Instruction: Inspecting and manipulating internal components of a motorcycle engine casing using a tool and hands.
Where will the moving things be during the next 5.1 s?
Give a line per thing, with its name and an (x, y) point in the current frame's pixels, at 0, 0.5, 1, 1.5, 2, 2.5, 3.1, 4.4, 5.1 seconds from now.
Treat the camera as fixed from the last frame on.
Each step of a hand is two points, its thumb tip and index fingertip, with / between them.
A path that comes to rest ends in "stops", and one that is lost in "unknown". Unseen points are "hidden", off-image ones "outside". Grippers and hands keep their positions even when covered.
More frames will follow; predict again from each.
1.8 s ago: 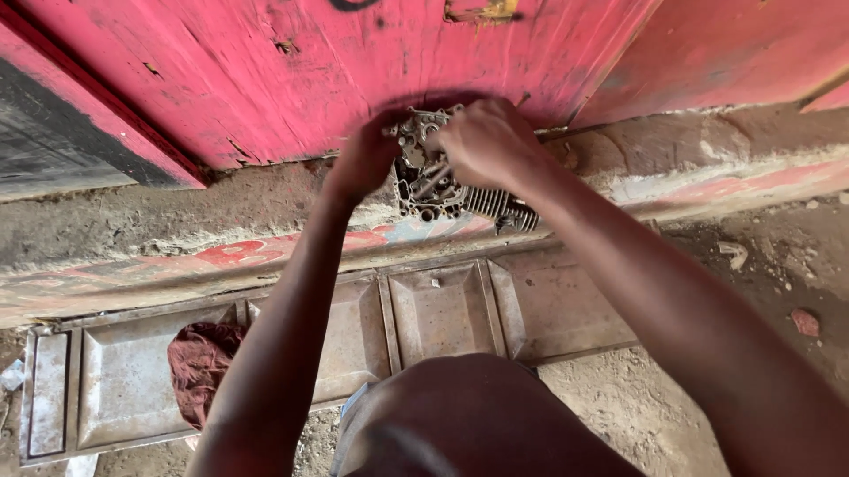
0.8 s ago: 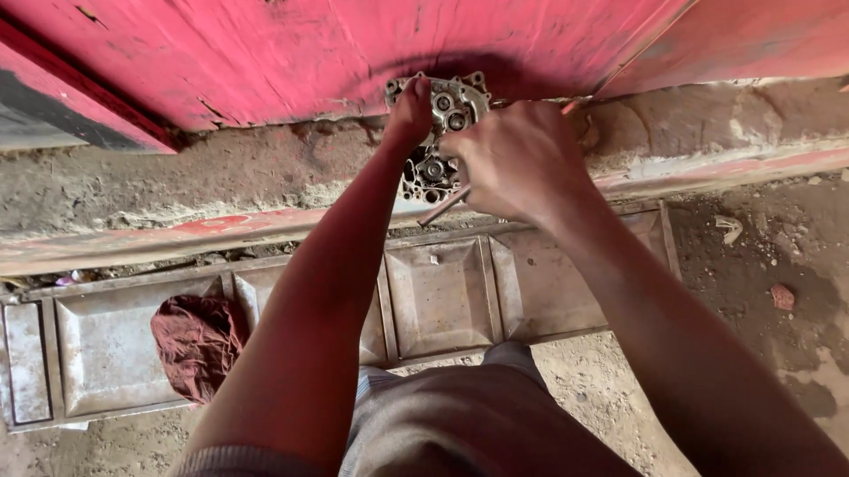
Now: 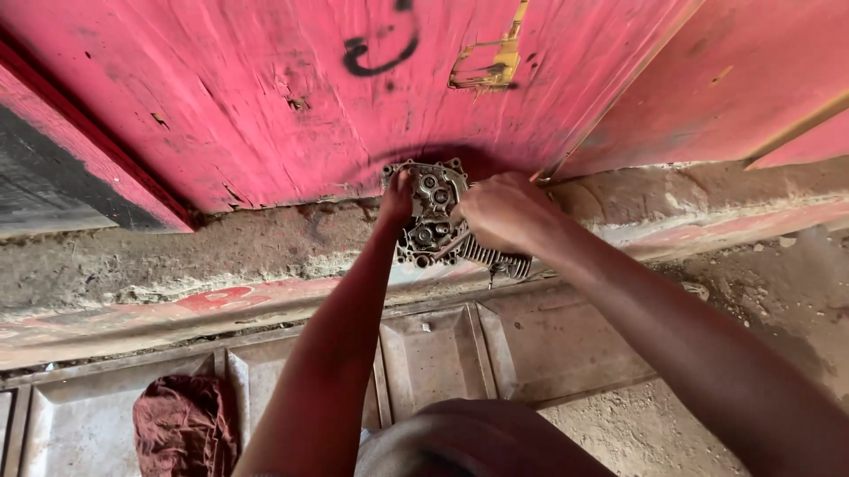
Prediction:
metal T-handle socket wrench: (451, 241) (483, 240) (491, 329) (435, 258) (503, 187) (511, 195) hidden hidden hidden
left hand: (409, 174)/(407, 173) (330, 243)/(359, 246) (401, 379)/(404, 383) (398, 353)/(396, 364) (412, 237)/(399, 233) (388, 283)/(382, 284) (394, 236)/(386, 229) (408, 216)/(403, 179) (408, 215)/(403, 178)
right hand: (476, 219)/(476, 228) (528, 245)/(514, 240) (555, 285)/(543, 264) (515, 230)/(513, 205) (500, 203)/(504, 207) (489, 207)/(504, 204) (466, 187)/(461, 183) (447, 207)/(456, 213) (439, 200)/(448, 208)

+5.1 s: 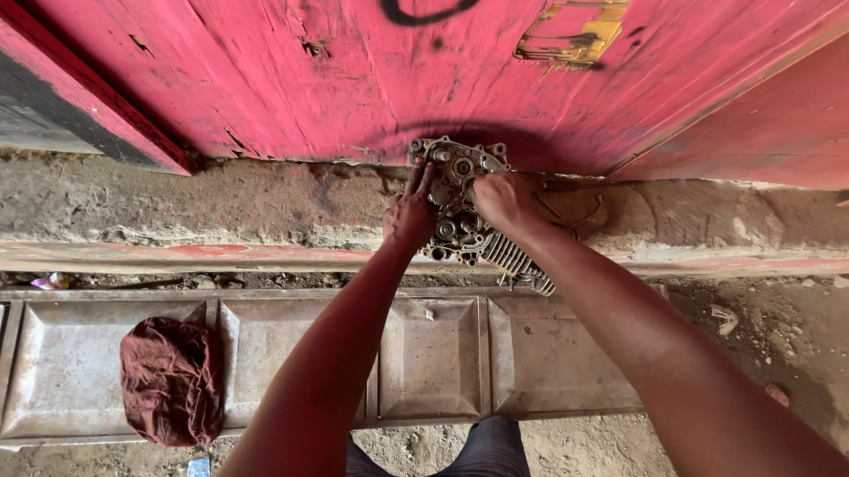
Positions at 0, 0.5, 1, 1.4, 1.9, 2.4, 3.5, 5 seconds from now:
left hand: (428, 210)/(430, 165) (428, 213)/(430, 166) (433, 208)/(433, 168) (434, 192)/(437, 168) (426, 194)/(434, 172) stops
right hand: (468, 188)/(477, 197) (467, 191)/(481, 204) (469, 209)/(475, 207) (472, 198)/(480, 204) (472, 193)/(478, 204) (463, 195)/(479, 211) (460, 190)/(480, 213) (465, 204)/(475, 202)

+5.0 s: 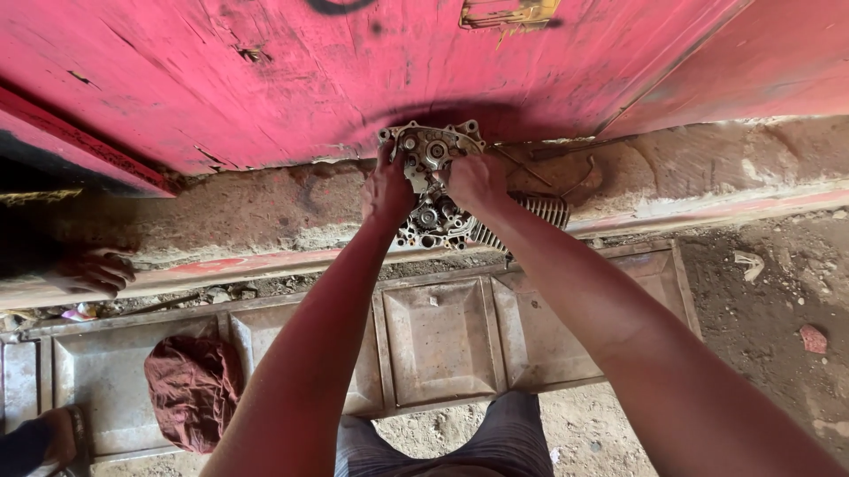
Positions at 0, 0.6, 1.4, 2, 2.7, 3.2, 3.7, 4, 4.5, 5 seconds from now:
right hand: (447, 184)/(459, 180) (439, 176)/(459, 187) (443, 179)/(457, 187) (449, 179)/(450, 175) (447, 178)/(457, 189) (445, 184)/(453, 183) (444, 172)/(444, 186) (458, 165)/(472, 175) (446, 178)/(454, 170) (434, 169)/(448, 184)

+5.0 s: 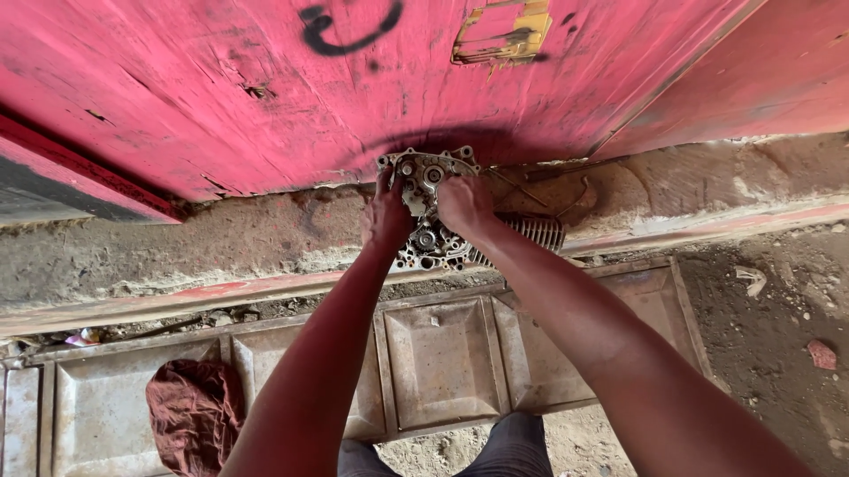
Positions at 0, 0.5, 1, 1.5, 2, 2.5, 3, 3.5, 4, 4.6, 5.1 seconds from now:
right hand: (433, 192)/(447, 207) (439, 198)/(450, 193) (443, 203)/(451, 195) (445, 202)/(456, 213) (450, 200)/(458, 211) (433, 198)/(444, 189) (441, 195)/(440, 189) (441, 200)/(447, 206) (437, 197)/(451, 210) (446, 204)/(452, 191) (448, 199)/(460, 211)

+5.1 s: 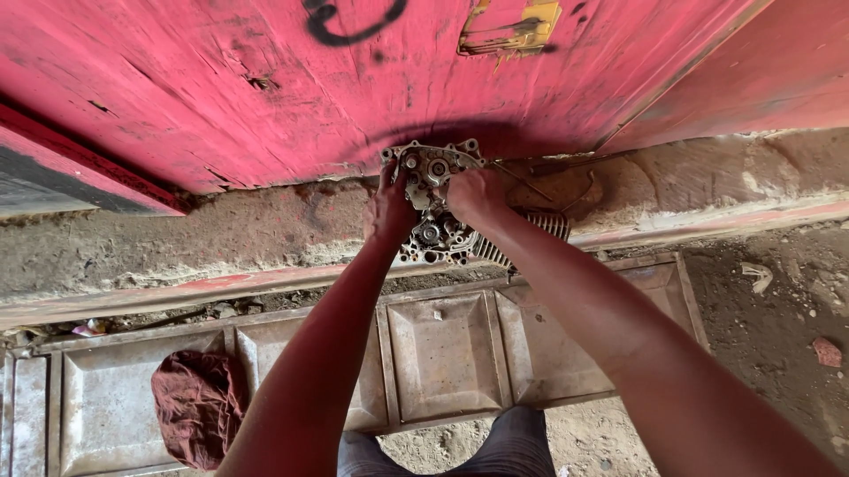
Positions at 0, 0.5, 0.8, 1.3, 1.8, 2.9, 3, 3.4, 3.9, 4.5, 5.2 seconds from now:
right hand: (455, 192)/(467, 205) (461, 188)/(480, 189) (449, 200)/(462, 211) (439, 196)/(462, 210) (443, 198)/(457, 201) (403, 277)/(415, 291) (410, 270)/(416, 278) (407, 272)/(428, 240) (420, 273)/(442, 229) (416, 280)/(429, 240) (414, 276)/(429, 237)

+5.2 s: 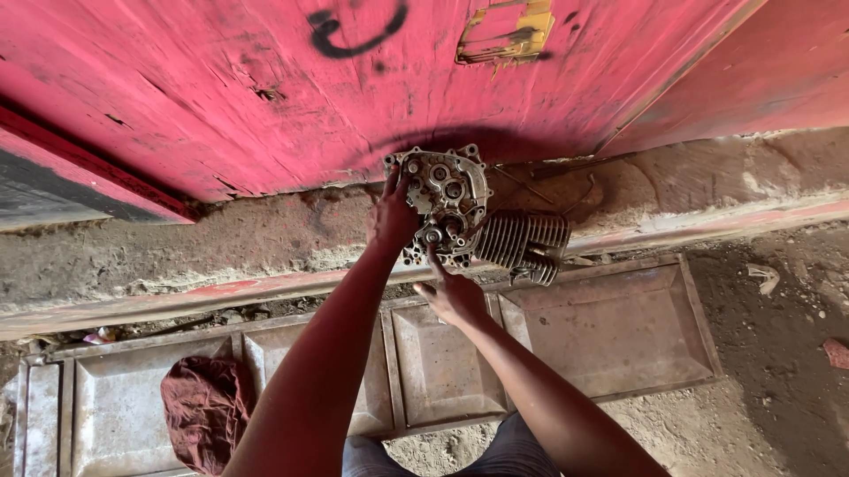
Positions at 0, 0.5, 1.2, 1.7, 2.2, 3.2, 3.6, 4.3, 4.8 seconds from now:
left hand: (413, 212)/(413, 173) (413, 211)/(411, 174) (428, 238)/(405, 179) (430, 236)/(406, 177) (425, 234)/(403, 178) (428, 234)/(408, 179) (428, 237)/(406, 175) (406, 206)/(414, 174) (403, 199)/(412, 184)
right hand: (416, 281)/(431, 242) (409, 276)/(428, 238) (454, 195)/(456, 192) (451, 201)/(459, 207) (447, 196)/(440, 196) (438, 211)/(458, 200) (433, 188)/(449, 169) (427, 213)/(429, 198) (430, 205)/(426, 198)

